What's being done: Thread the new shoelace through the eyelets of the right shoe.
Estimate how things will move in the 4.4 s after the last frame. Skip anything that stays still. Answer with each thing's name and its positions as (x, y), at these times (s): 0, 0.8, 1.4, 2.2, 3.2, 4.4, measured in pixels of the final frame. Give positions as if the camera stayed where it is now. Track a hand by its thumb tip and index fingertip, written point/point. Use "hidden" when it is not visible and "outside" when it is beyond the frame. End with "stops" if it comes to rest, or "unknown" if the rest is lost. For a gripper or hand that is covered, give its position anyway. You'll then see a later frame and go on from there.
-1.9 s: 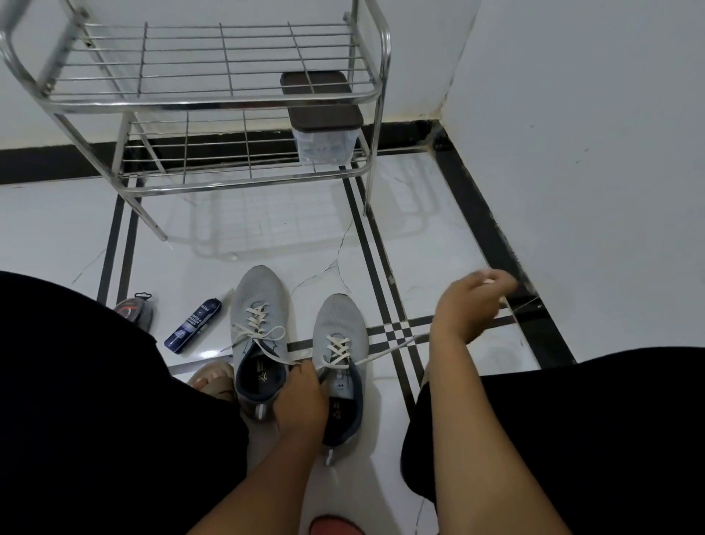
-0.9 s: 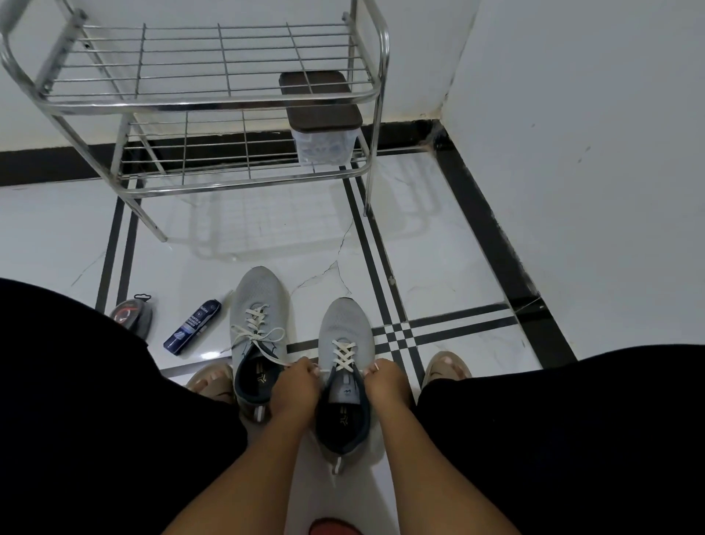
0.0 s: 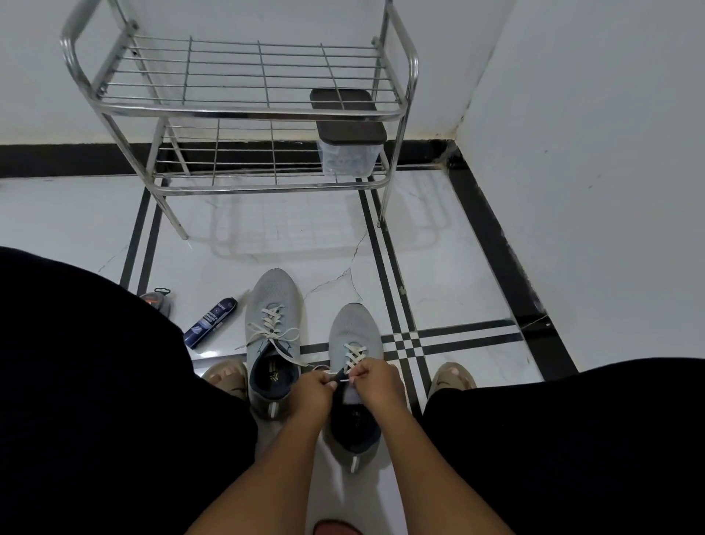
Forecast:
left hand: (333, 386)/(336, 382) (334, 379)/(337, 385) (251, 319)/(249, 319) (319, 387)/(317, 384) (336, 301)/(365, 318) (363, 339)/(362, 345)
right hand: (354, 378)/(345, 379) (382, 391)/(391, 386) (384, 387)/(376, 383) (387, 388)/(380, 386) (352, 340)/(346, 344) (389, 342)/(383, 337)

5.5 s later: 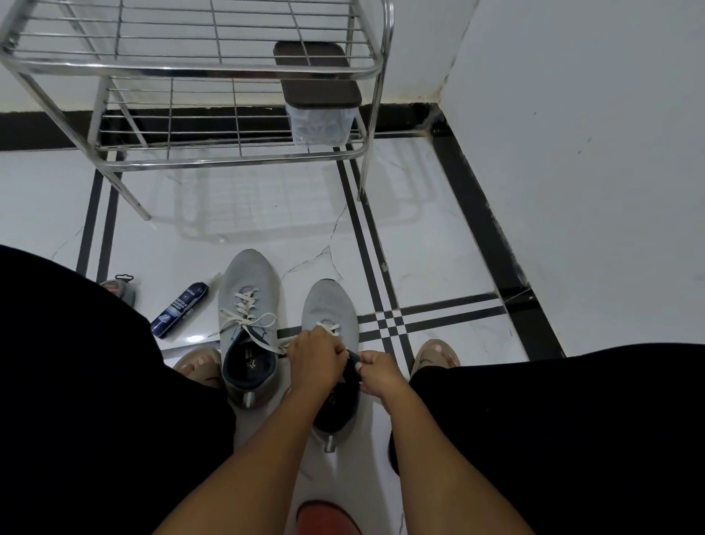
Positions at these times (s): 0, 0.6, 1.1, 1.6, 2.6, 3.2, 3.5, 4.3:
gray sneaker (right foot): (334, 362) (333, 361) (329, 361) (331, 362) (329, 390) (329, 390) (329, 390) (329, 364)
white shoelace: (332, 333) (332, 339) (328, 345) (331, 345) (330, 360) (330, 373) (330, 370) (331, 340)
left hand: (342, 347)/(339, 354) (335, 359)/(327, 345) (315, 374)/(295, 362) (302, 359)/(298, 369) (334, 288)/(325, 311) (348, 264)/(339, 268) (349, 254)/(344, 257) (304, 349)/(313, 341)
right hand: (360, 370)/(348, 371) (353, 362)/(348, 359) (458, 280)/(457, 281) (359, 365)/(360, 370) (365, 262)/(358, 255) (368, 243)/(367, 238) (361, 244)/(360, 238) (332, 368)/(347, 365)

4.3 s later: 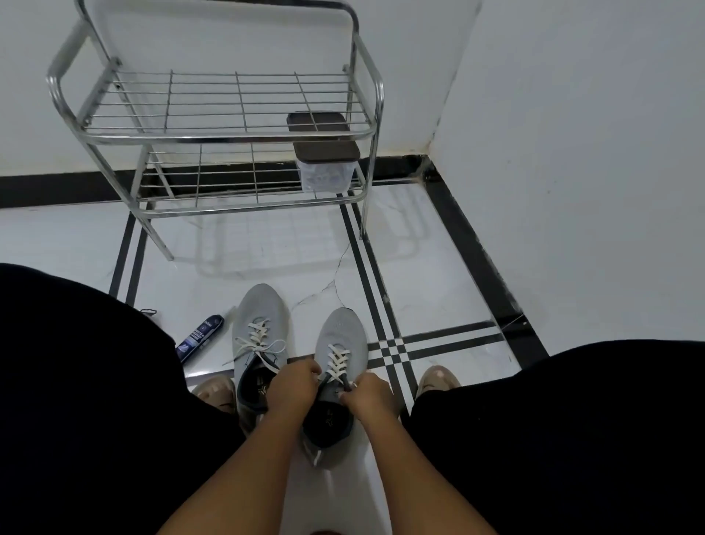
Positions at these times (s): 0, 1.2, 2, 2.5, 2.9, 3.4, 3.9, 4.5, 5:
white shoelace: (337, 365) (338, 365) (335, 376) (335, 376) (335, 377) (333, 376) (335, 367) (337, 355) (339, 351)
left hand: (312, 373)/(321, 366) (334, 298)/(336, 298) (351, 279)/(335, 258) (359, 286)/(360, 282) (358, 283)/(358, 282) (358, 281)/(358, 281) (343, 267)/(345, 268) (307, 315)/(342, 343) (265, 321)/(288, 319)
right hand: (339, 391)/(353, 390) (359, 292)/(353, 288) (358, 271)/(352, 259) (361, 269)/(355, 262) (359, 271)/(356, 271) (383, 261)/(379, 261) (353, 310)/(345, 313) (349, 333)/(354, 341) (358, 327)/(352, 322)

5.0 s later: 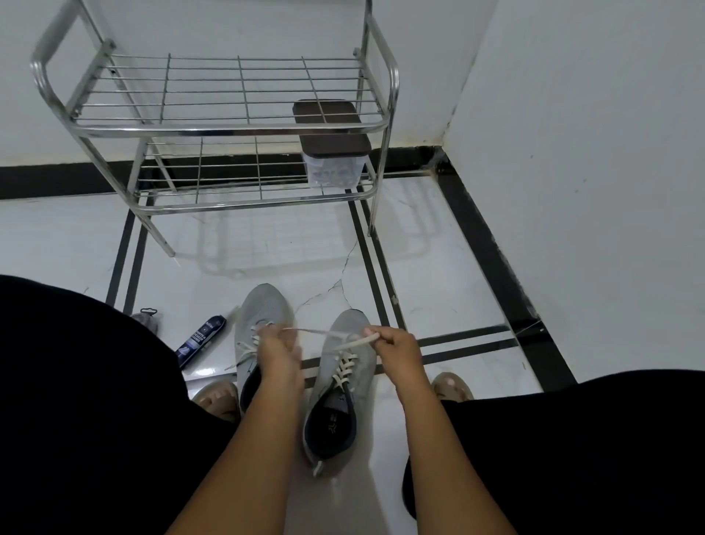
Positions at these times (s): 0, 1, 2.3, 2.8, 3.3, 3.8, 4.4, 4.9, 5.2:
white shoelace: (346, 360) (347, 368) (345, 378) (343, 378) stops
left hand: (268, 326)/(292, 324) (326, 379)/(326, 391) (321, 359)/(325, 369) (335, 371)/(345, 375) (333, 369)/(341, 369) (334, 372)/(342, 376) (345, 372)/(341, 386) (333, 387)/(319, 372) (330, 377)/(333, 376)
right hand: (366, 335)/(360, 329) (361, 378)/(366, 390) (366, 370)/(364, 373) (357, 366)/(349, 373) (344, 385)/(336, 368) (347, 377)/(342, 374) (342, 372)/(332, 372) (334, 385)/(338, 383) (345, 385)/(345, 382)

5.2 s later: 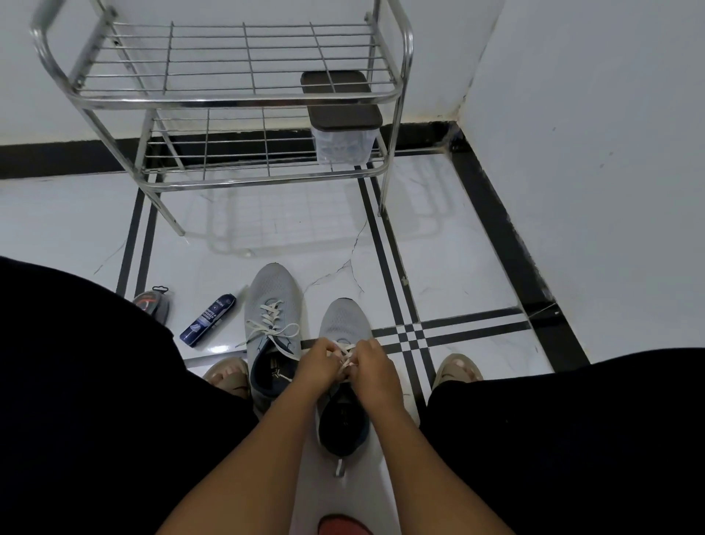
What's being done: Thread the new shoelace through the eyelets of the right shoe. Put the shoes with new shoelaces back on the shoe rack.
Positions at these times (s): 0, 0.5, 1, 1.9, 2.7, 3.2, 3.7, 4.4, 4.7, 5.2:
gray sneaker (right foot): (344, 381) (344, 381) (344, 381) (344, 381) (323, 322) (315, 298) (244, 140) (231, 24) (230, 24) (225, 16)
gray sneaker (left foot): (273, 336) (273, 336) (273, 336) (273, 336) (274, 336) (254, 302) (148, 154) (163, 44) (164, 43) (162, 29)
white shoelace: (347, 355) (344, 354) (343, 351) (341, 351) (326, 315) (320, 273) (265, 87) outside outside outside
left hand: (338, 355)/(341, 354) (322, 358)/(322, 349) (326, 349)/(329, 351) (306, 330)/(297, 325) (259, 363)/(256, 366) (227, 328)/(232, 333) (54, 148)/(73, 174) outside/(110, 19) outside/(113, 15) (177, 53)/outside
right hand: (353, 364)/(353, 361) (369, 369)/(372, 371) (368, 361)/(368, 358) (370, 373)/(367, 371) (352, 349)/(352, 355) (347, 307)/(343, 318) (306, 142)/(308, 172) (273, 18)/(275, 25) (262, 6)/(270, 23) (220, 35)/outside

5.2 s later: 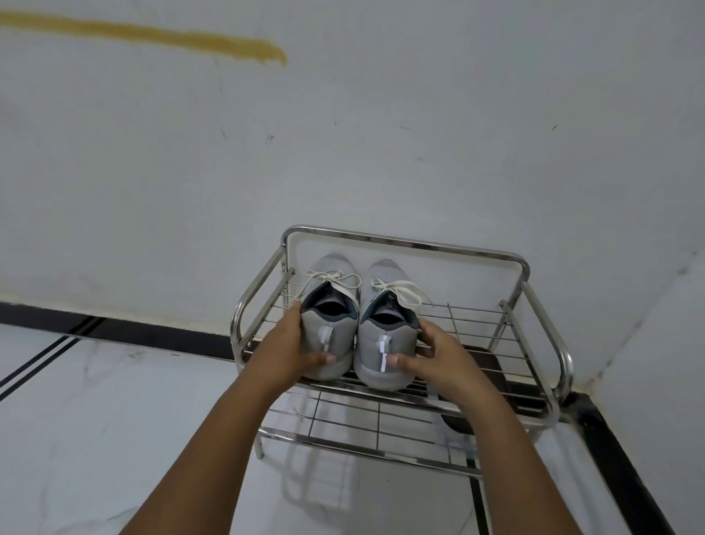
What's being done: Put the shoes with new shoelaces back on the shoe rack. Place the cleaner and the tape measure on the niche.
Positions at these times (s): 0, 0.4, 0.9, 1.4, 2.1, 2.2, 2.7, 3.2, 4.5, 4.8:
blue cleaner spray bottle: hidden hidden hidden outside outside outside (337, 337) (400, 159) outside outside
gray and red tape measure: outside outside outside outside outside (203, 528) (255, 310) (334, 183) outside outside
left hand: (340, 358)/(316, 303) (333, 355)/(312, 303) (305, 336)/(292, 334) outside outside outside/(190, 528) (246, 333)/(218, 293) (349, 168)/(325, 154) outside outside
right hand: (385, 357)/(397, 319) (384, 349)/(399, 316) (362, 397)/(382, 414) outside outside outside (322, 339)/(340, 314) (391, 172)/(403, 153) outside outside

